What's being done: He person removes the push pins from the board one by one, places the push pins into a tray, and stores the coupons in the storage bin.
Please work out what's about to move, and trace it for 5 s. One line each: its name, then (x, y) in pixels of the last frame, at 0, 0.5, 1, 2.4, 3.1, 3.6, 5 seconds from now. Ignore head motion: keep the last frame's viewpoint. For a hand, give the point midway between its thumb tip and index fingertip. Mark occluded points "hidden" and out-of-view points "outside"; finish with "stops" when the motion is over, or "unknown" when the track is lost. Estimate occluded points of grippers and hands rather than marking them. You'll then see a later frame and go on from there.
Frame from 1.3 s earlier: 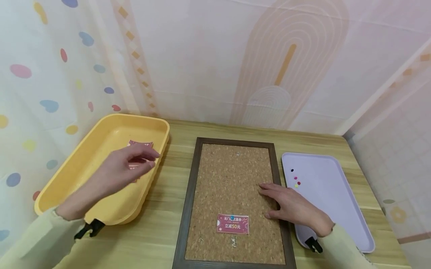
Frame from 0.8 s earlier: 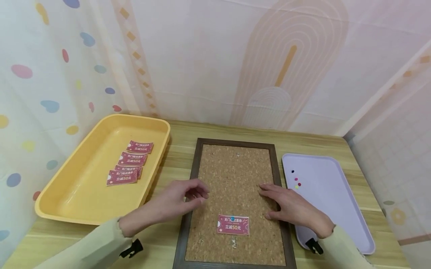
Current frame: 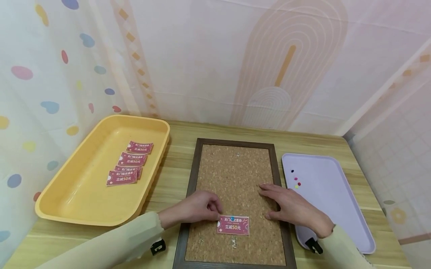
right hand: (251, 201) (238, 203) (225, 214) (223, 217) (223, 218) (224, 221) (278, 191)

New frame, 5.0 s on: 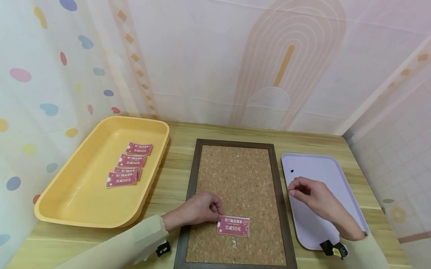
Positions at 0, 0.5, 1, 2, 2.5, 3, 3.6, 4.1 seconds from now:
pink paper coupon: (233, 226) (233, 226) (233, 226) (232, 227) (212, 208) (172, 183) (126, 180) hidden
left hand: (212, 216) (211, 216) (211, 216) (210, 216) (190, 196) (149, 174) (108, 171) unknown
right hand: (278, 191) (286, 190) (286, 193) (260, 207) (251, 211) stops

